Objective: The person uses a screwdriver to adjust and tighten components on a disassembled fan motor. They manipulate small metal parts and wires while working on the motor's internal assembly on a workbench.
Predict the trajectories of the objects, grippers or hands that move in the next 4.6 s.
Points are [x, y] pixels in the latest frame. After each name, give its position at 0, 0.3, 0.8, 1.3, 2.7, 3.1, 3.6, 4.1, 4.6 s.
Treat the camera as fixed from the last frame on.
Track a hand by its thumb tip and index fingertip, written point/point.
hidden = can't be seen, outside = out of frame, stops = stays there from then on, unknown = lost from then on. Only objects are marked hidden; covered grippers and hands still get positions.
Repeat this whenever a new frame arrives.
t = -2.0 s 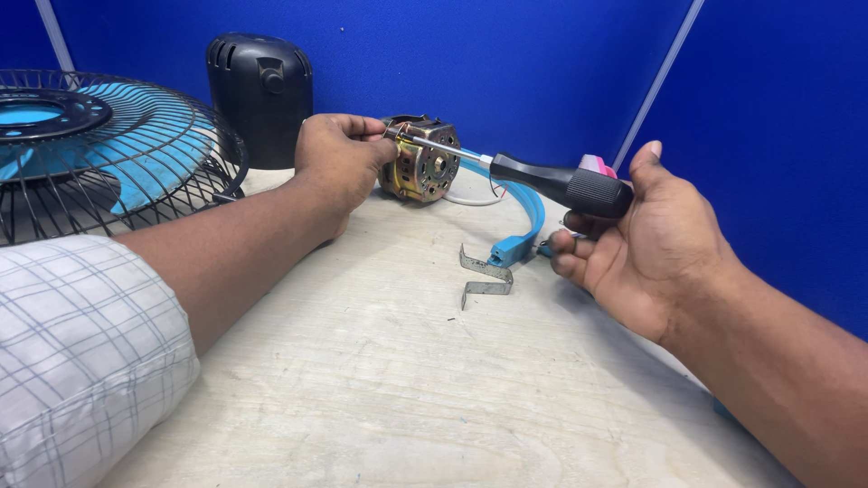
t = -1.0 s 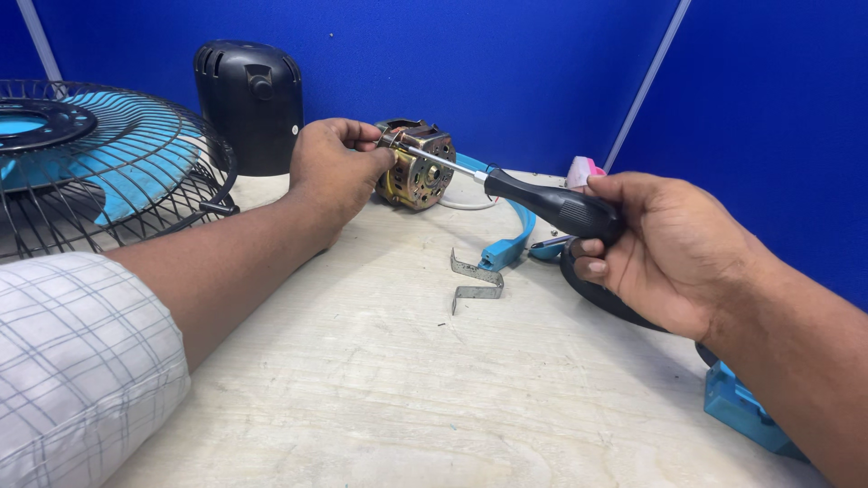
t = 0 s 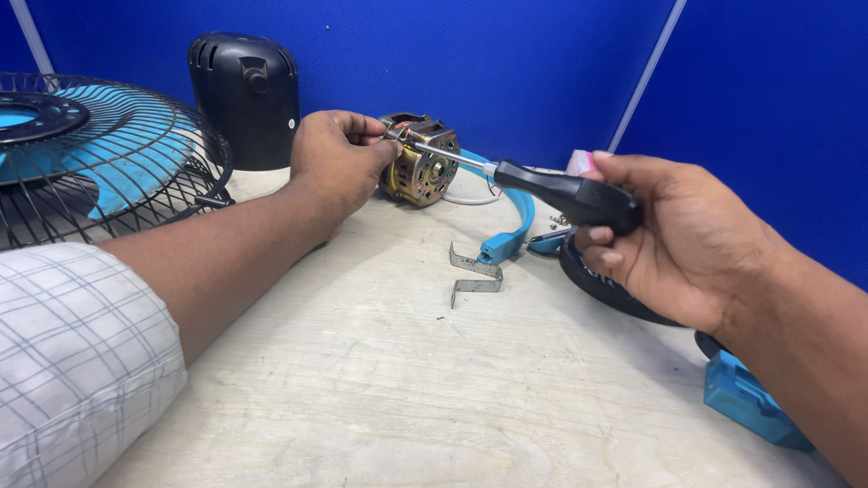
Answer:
black-handled screwdriver: [523, 179] [520, 184] [517, 194] [516, 194] [514, 201] [517, 202] [521, 195] [522, 180] [520, 196]
left hand: [393, 149]/[384, 141] [394, 149]/[385, 140] [394, 152]/[385, 142] [394, 151]/[385, 141] [396, 151]/[387, 141] [398, 151]/[389, 141] [398, 150]/[391, 141] [391, 148]/[377, 124] [392, 150]/[377, 132]
right hand: [614, 168]/[609, 190] [595, 178]/[600, 201] [580, 184]/[562, 210] [587, 168]/[560, 195] [582, 188]/[569, 214] [580, 184]/[549, 239] [590, 192]/[587, 210] [589, 193]/[610, 197] [593, 180]/[581, 210]

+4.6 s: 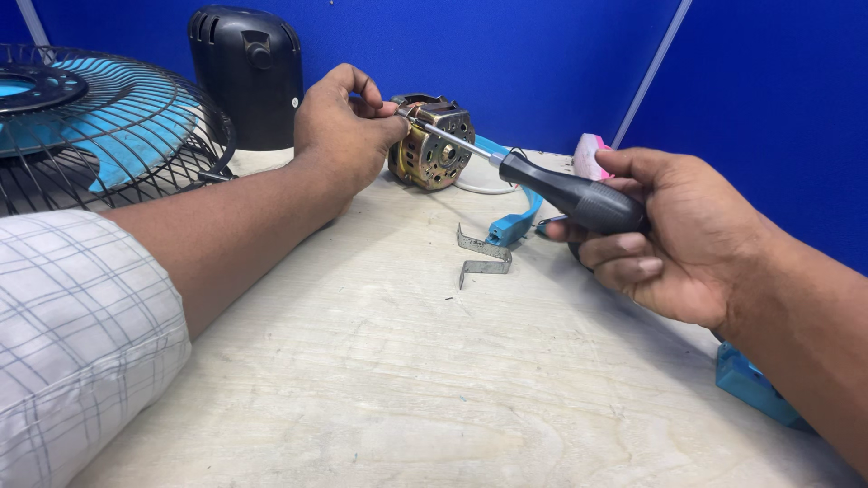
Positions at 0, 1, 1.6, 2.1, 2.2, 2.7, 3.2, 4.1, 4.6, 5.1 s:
black-handled screwdriver: [528, 176] [530, 182] [546, 180] [552, 170] [551, 166] [557, 168] [494, 249] [461, 284] stops
brass-coloured fan motor: [433, 142] [432, 142] [432, 141] [432, 122] stops
thin metal bolt: [411, 118] [411, 119] hidden hidden hidden [424, 105] [446, 111] [513, 196] [534, 219] [529, 205]
left hand: [396, 127]/[381, 107] [397, 127]/[386, 115] [386, 135]/[382, 113] [379, 93]/[384, 82] [390, 87]/[396, 70] [410, 98]/[412, 91] [444, 112]/[439, 103] [512, 188]/[508, 172] [527, 200]/[523, 190] [521, 192]/[518, 185]
right hand: [604, 160]/[591, 192] [565, 182]/[572, 178] [604, 174]/[611, 180] [615, 164]/[615, 169] [619, 159]/[623, 163] [622, 166]/[626, 172] [533, 258]/[531, 236] [536, 230]/[544, 235] [534, 225]/[537, 221] [567, 207]/[574, 207]

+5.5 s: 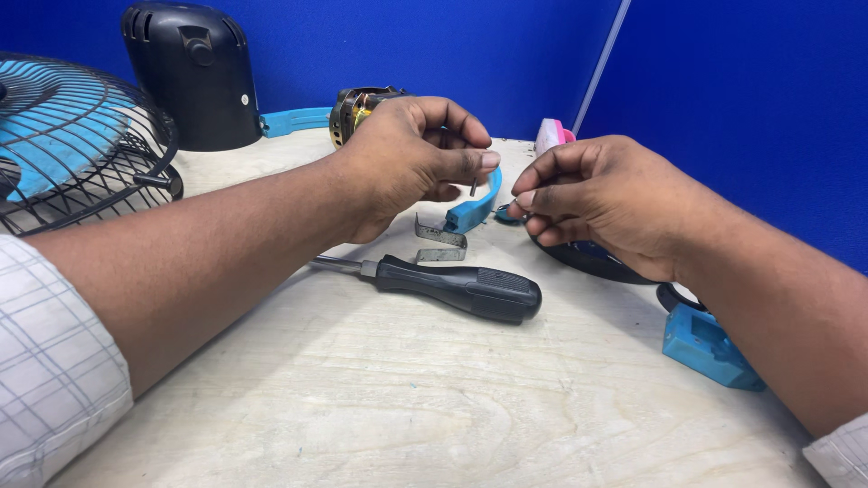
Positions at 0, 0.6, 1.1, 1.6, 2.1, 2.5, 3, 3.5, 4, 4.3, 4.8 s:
thin metal bolt: [473, 186] [499, 176] [509, 178] [506, 173] [510, 167] [510, 161] [503, 158] [502, 163] [503, 174] stops
right hand: [522, 196]/[517, 196] [518, 179]/[511, 181] [526, 167]/[506, 182] [521, 158]/[505, 182] [522, 159]/[512, 186] [583, 81]/[518, 164] [586, 89]/[518, 202] [588, 88]/[512, 193] [582, 92]/[506, 202] [568, 106]/[496, 225] [589, 81]/[507, 187]

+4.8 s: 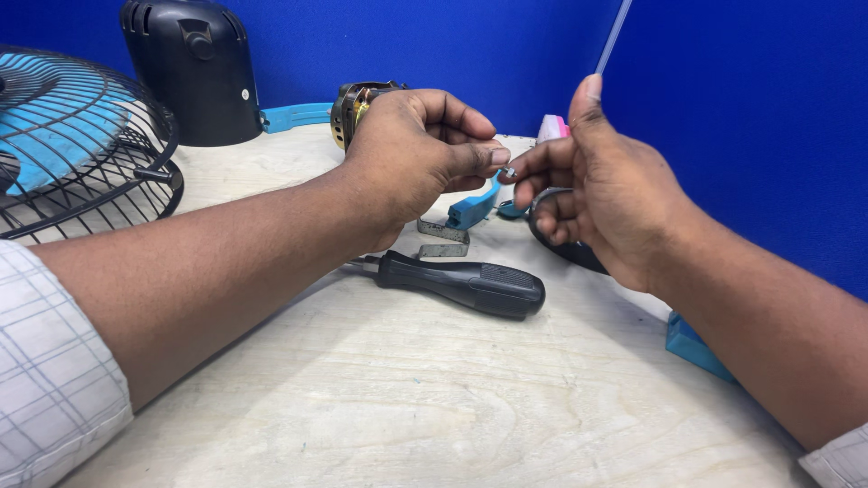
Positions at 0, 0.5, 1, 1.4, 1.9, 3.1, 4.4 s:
thin metal bolt: [505, 169] [507, 172] [506, 173] [507, 177] [500, 170] [555, 187] hidden
left hand: [501, 149]/[486, 140] [502, 152]/[489, 140] [498, 155]/[489, 143] [502, 163]/[492, 142] [505, 170]/[500, 140] [541, 197]/[543, 197] [429, 156]/[422, 162]
right hand: [599, 74]/[511, 181] [601, 68]/[517, 176] [530, 119]/[503, 197] [534, 117]/[502, 198] [503, 178]/[502, 197] [551, 196]/[564, 220] [469, 255]/[463, 245]

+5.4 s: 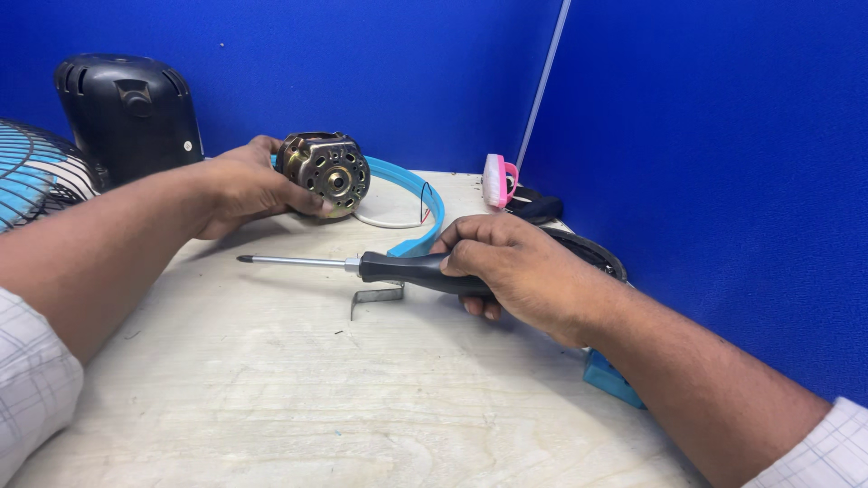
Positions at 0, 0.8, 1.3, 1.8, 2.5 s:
black-handled screwdriver: [387, 268] [421, 229] [437, 209] [455, 198] [441, 209]
brass-coloured fan motor: [324, 174] [334, 187] [347, 184] [355, 187] [354, 182]
left hand: [326, 209]/[294, 158] [332, 160]/[326, 136] [326, 159]/[327, 147] [332, 179]/[323, 150] [329, 173]/[326, 158]
right hand: [446, 259]/[433, 274] [484, 223]/[471, 245] [503, 208]/[490, 223] [519, 192]/[510, 214] [503, 204]/[488, 229]

